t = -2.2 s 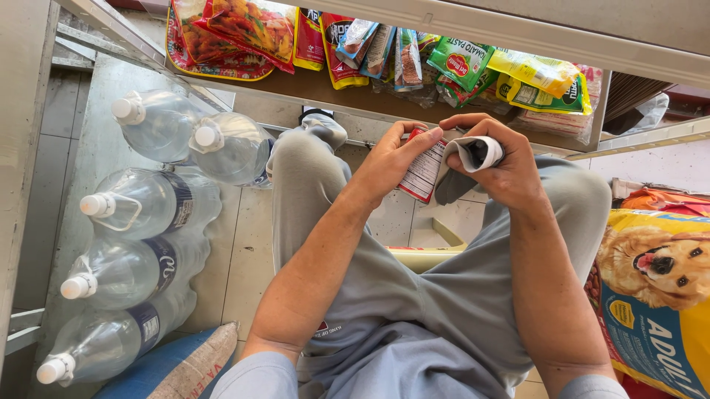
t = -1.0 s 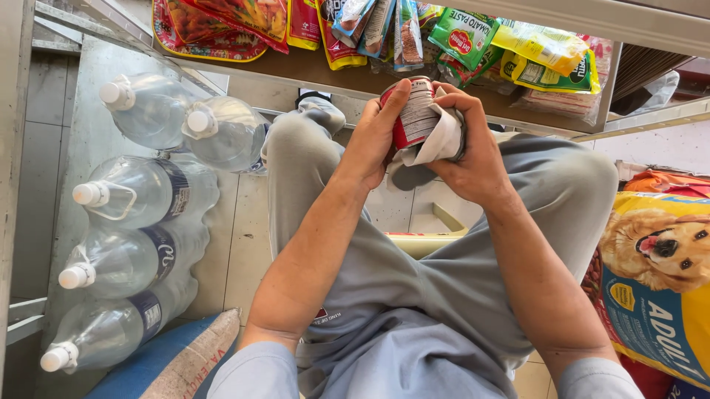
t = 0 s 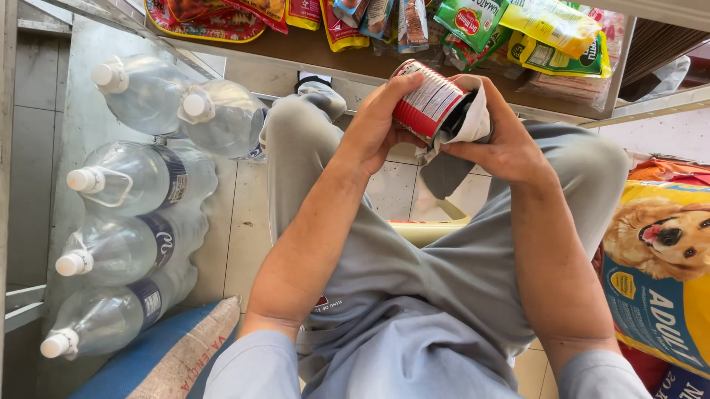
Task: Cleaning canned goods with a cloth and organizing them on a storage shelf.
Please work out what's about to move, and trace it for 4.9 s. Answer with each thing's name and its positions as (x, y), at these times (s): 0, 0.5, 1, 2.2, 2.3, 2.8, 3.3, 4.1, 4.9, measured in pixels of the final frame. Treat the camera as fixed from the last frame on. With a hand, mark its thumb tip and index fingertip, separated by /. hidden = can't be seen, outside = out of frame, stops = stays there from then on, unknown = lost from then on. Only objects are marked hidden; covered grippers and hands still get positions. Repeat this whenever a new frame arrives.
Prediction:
red Jolly garbanzos can: (426, 101) (429, 106) (433, 107) (442, 109) (436, 113) (431, 91) (436, 80) hidden hidden
grey and white cloth: (460, 139) (460, 130) (469, 122) (478, 112) (478, 126) (479, 105) (486, 99) (460, 95) (509, 33)
left hand: (412, 79)/(431, 88) (411, 81)/(430, 93) (416, 82)/(434, 96) (423, 86)/(448, 106) (417, 74)/(435, 113) (433, 81)/(424, 79) (448, 69)/(440, 67) unknown
right hand: (448, 154)/(452, 86) (436, 152)/(458, 79) (445, 146)/(468, 69) (446, 153)/(473, 62) (439, 176)/(461, 77) (478, 68)/(476, 89) (481, 63)/(483, 73) (465, 55)/(472, 49) (511, 5)/outside

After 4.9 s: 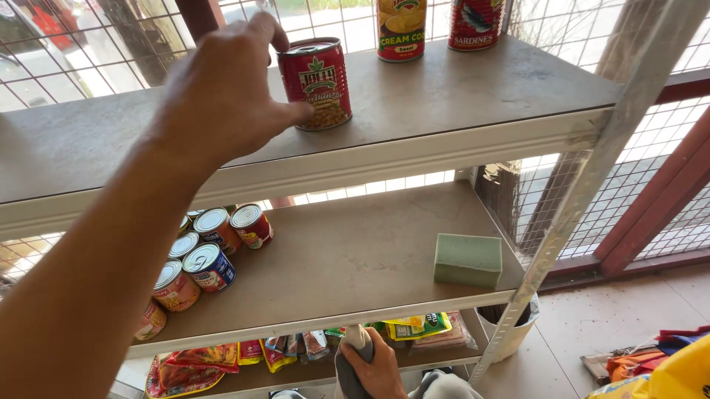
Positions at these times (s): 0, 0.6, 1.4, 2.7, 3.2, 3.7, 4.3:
red Jolly garbanzos can: (316, 85) (337, 29) (348, 24) hidden hidden hidden hidden
grey and white cloth: (354, 361) (347, 348) (349, 352) (349, 354) (348, 354) (349, 377) (358, 385)
left hand: (303, 112)/(272, 48) (304, 17)/outside (330, 28)/outside unknown
right hand: (346, 349)/(352, 337) (338, 350)/(348, 336) (340, 357)/(350, 341) (338, 358)/(346, 342) (340, 355)/(348, 338) (335, 367)/(340, 343) (349, 387)/(349, 357)

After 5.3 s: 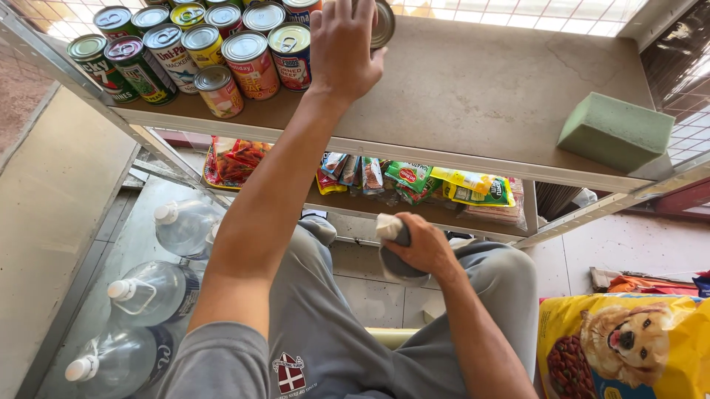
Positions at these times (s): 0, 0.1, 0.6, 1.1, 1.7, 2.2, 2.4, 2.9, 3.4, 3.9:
grey and white cloth: (397, 247) (408, 240) (440, 221) (399, 229) (413, 228) (407, 235) (410, 228) (397, 239) stops
red beef loaf can: (375, 24) (379, 39) (384, 239) (371, 237) (380, 236) (379, 234) stops
left hand: (377, 44)/(370, 4) (393, 50)/(368, 8) (372, 214)/(396, 194) (378, 204)/(381, 204) (368, 201)/(383, 209) (361, 199)/(379, 203) (361, 200)/(380, 203) (361, 200)/(382, 204) (362, 203)/(381, 206) (365, 205)/(380, 206)
right hand: (388, 244)/(396, 217) (400, 233)/(410, 210) (436, 195)/(444, 196) (384, 250)/(402, 194) (392, 233)/(402, 208) (387, 244)/(402, 204) (388, 232)/(402, 202) (374, 268)/(401, 211) (370, 270)/(401, 195) (369, 261)/(399, 199)

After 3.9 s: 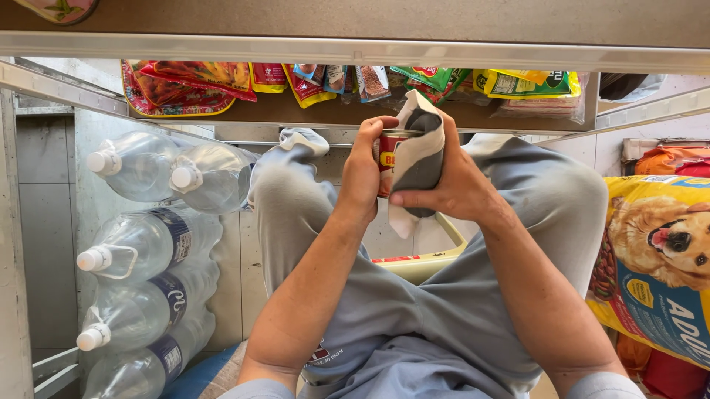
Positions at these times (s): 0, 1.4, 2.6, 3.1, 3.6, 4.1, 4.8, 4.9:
grey and white cloth: (416, 161) (427, 145) (415, 165) (418, 161) (416, 159) (410, 163) stops
red beef loaf can: (393, 163) (393, 161) (393, 163) (392, 162) (389, 164) (386, 165) (378, 164) (378, 164)
left hand: (369, 122)/(388, 120) (371, 120)/(392, 126) (375, 124)/(389, 132) (379, 125)/(392, 134) (377, 125)/(391, 135) (378, 121)/(392, 128) (374, 123)/(378, 125) (372, 123)/(377, 127)
right hand: (384, 199)/(417, 109) (397, 149)/(415, 124) (385, 214)/(408, 116) (386, 199)/(410, 115) (387, 185)/(410, 118) (379, 196)/(398, 116) (383, 167)/(396, 130) (384, 163)/(398, 127)

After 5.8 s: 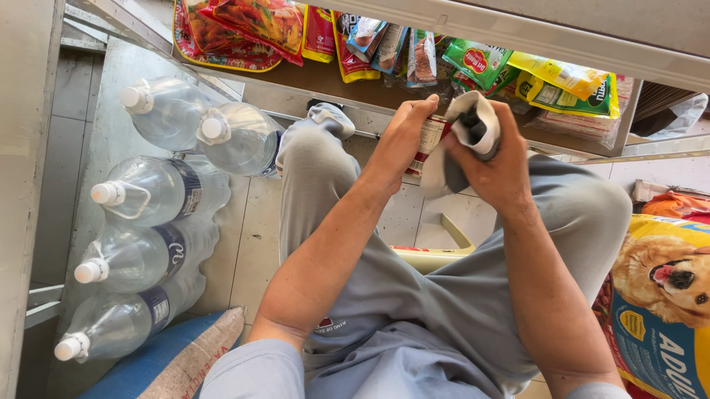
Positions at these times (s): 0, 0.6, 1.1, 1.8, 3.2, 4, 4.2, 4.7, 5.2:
grey and white cloth: (459, 142) (460, 144) (466, 144) (472, 156) (478, 148) (479, 143) (488, 131) (484, 137) (489, 127)
red beef loaf can: (428, 145) (439, 139) (439, 139) (437, 149) (443, 152) (437, 151) (448, 160) (449, 162) (442, 144)
left hand: (434, 95)/(436, 108) (447, 95)/(436, 99) (426, 83)/(445, 106) (426, 95)/(452, 109) (451, 110)/(448, 106) (442, 99)/(454, 123) (457, 106)/(455, 131) (451, 106)/(453, 130) (441, 101)/(449, 115)
right hand: (436, 144)/(463, 106) (416, 180)/(464, 97) (425, 193)/(483, 110) (450, 139)/(470, 111) (445, 150)/(473, 106) (451, 202)/(491, 89) (459, 137)/(477, 107) (462, 130)/(483, 107) (478, 138)/(516, 93)

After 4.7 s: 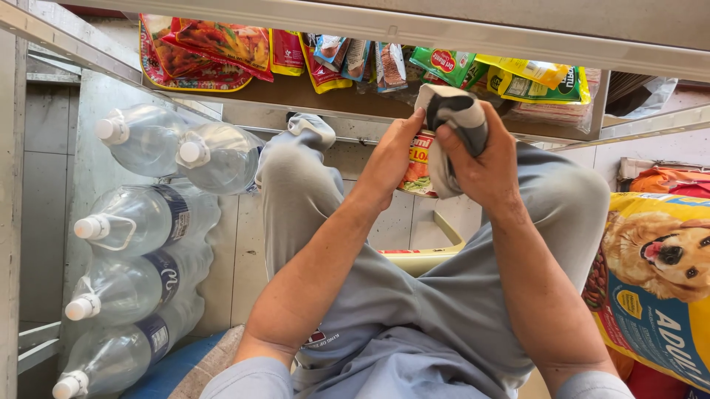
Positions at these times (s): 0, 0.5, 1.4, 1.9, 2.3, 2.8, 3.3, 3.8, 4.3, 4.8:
grey and white cloth: (450, 135) (456, 125) (458, 126) (452, 136) (478, 113) (439, 142) (433, 141) (443, 147) (440, 150) (437, 143)
red beef loaf can: (420, 163) (413, 146) (418, 157) (416, 160) (424, 156) (404, 160) (403, 153) (411, 161) (408, 158) (406, 157)
left hand: (416, 109)/(422, 131) (404, 104)/(416, 117) (408, 105)/(419, 122) (409, 106)/(418, 123) (409, 119)/(413, 118) (400, 112)/(423, 121) (419, 113)/(411, 109) (417, 107)/(422, 128) (406, 104)/(424, 116) (415, 109)/(410, 115)
right hand: (428, 131)/(445, 107) (445, 137)/(478, 88) (424, 131)/(447, 107) (423, 140)/(453, 107) (509, 100)/(504, 84) (407, 193)/(446, 96) (403, 194)/(440, 99) (413, 196)/(441, 105) (412, 189)/(441, 104) (405, 189)/(445, 97)

